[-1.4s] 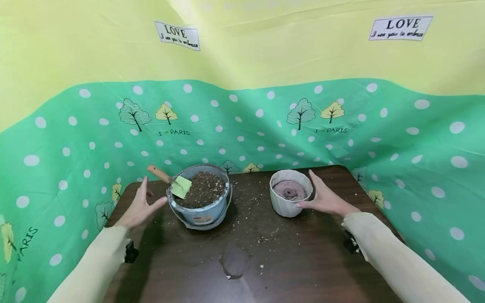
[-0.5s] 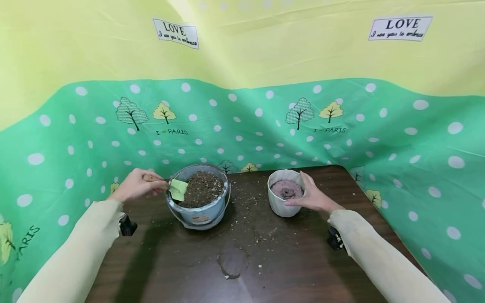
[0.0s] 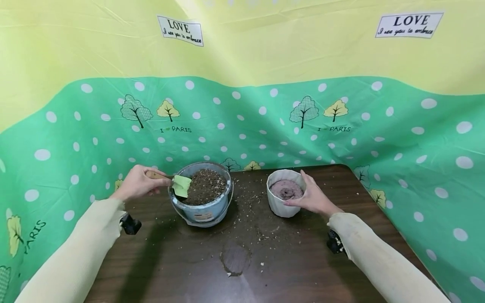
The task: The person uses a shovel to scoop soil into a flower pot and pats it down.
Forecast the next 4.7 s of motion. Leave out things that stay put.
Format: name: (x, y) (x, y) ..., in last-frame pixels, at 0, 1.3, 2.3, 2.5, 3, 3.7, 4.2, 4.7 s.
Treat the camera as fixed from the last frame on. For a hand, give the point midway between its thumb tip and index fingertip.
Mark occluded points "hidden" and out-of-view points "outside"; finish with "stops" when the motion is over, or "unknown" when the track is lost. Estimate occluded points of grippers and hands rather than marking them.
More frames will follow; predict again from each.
small green shovel with wooden handle: (172, 181) (174, 179) (209, 175) (217, 175) (242, 176) (265, 185) (269, 188) (263, 180)
left hand: (176, 182) (173, 179) (206, 173) (214, 172) (242, 174) (269, 184) (274, 187) (269, 181)

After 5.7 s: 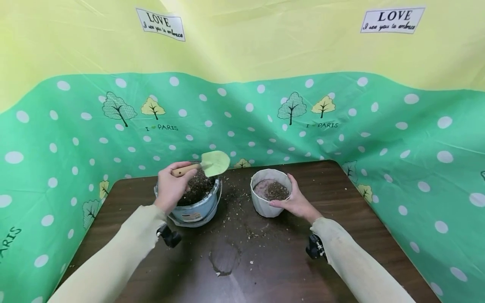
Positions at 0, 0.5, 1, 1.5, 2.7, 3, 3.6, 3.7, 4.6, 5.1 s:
small green shovel with wooden handle: (201, 166) (166, 169) (165, 177) (173, 186) (177, 178) (183, 177) (205, 174) (211, 173) (245, 178) (258, 183)
left hand: (201, 166) (165, 169) (164, 179) (175, 186) (176, 178) (182, 177) (205, 172) (211, 172) (247, 178) (261, 183)

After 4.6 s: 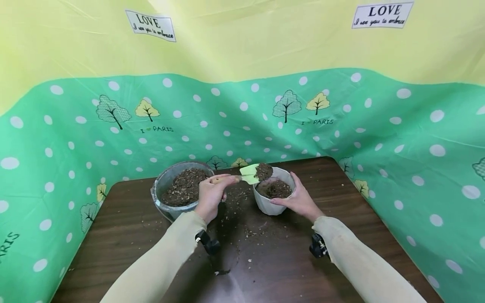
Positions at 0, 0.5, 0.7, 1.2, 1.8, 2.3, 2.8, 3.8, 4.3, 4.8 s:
small green shovel with wooden handle: (240, 177) (253, 182) (254, 184) (253, 181) (247, 177) (261, 183) (247, 172) (165, 166) (157, 184) (159, 188)
left hand: (242, 177) (256, 182) (259, 184) (258, 182) (253, 177) (268, 183) (253, 172) (167, 166) (160, 181) (159, 185)

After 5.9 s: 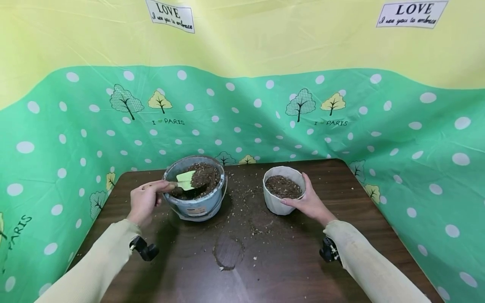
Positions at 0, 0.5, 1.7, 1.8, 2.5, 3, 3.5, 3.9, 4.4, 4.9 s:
small green shovel with wooden handle: (177, 183) (179, 178) (234, 170) (241, 171) (267, 183) (256, 174) (245, 167) (235, 165) (219, 164) (194, 163)
left hand: (175, 182) (178, 177) (234, 168) (240, 170) (270, 182) (260, 174) (251, 167) (239, 165) (221, 163) (196, 162)

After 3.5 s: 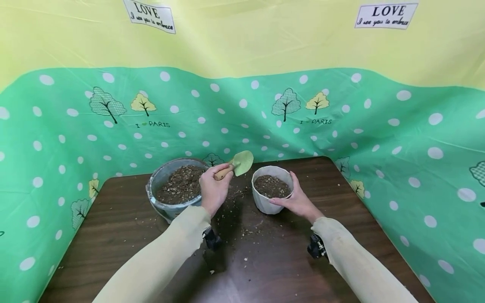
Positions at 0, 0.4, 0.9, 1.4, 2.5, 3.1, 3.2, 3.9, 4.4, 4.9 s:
small green shovel with wooden handle: (232, 167) (222, 166) (205, 165) (180, 165) (152, 178) (154, 183) (156, 184) (164, 185) stops
left hand: (238, 168) (226, 166) (208, 165) (182, 165) (153, 178) (156, 182) (159, 183) stops

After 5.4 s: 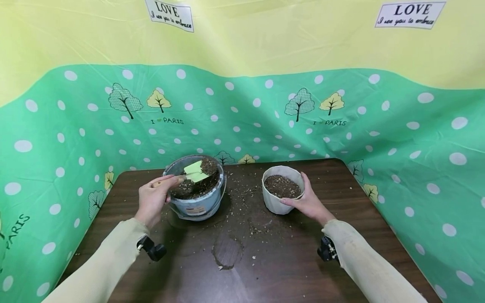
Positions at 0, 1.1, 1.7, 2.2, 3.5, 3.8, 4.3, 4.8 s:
small green shovel with wooden handle: (184, 176) (215, 169) (238, 169) (251, 172) (265, 181) (269, 183) (267, 182) (263, 180)
left hand: (182, 176) (214, 168) (238, 168) (251, 171) (269, 180) (273, 181) (271, 180) (267, 180)

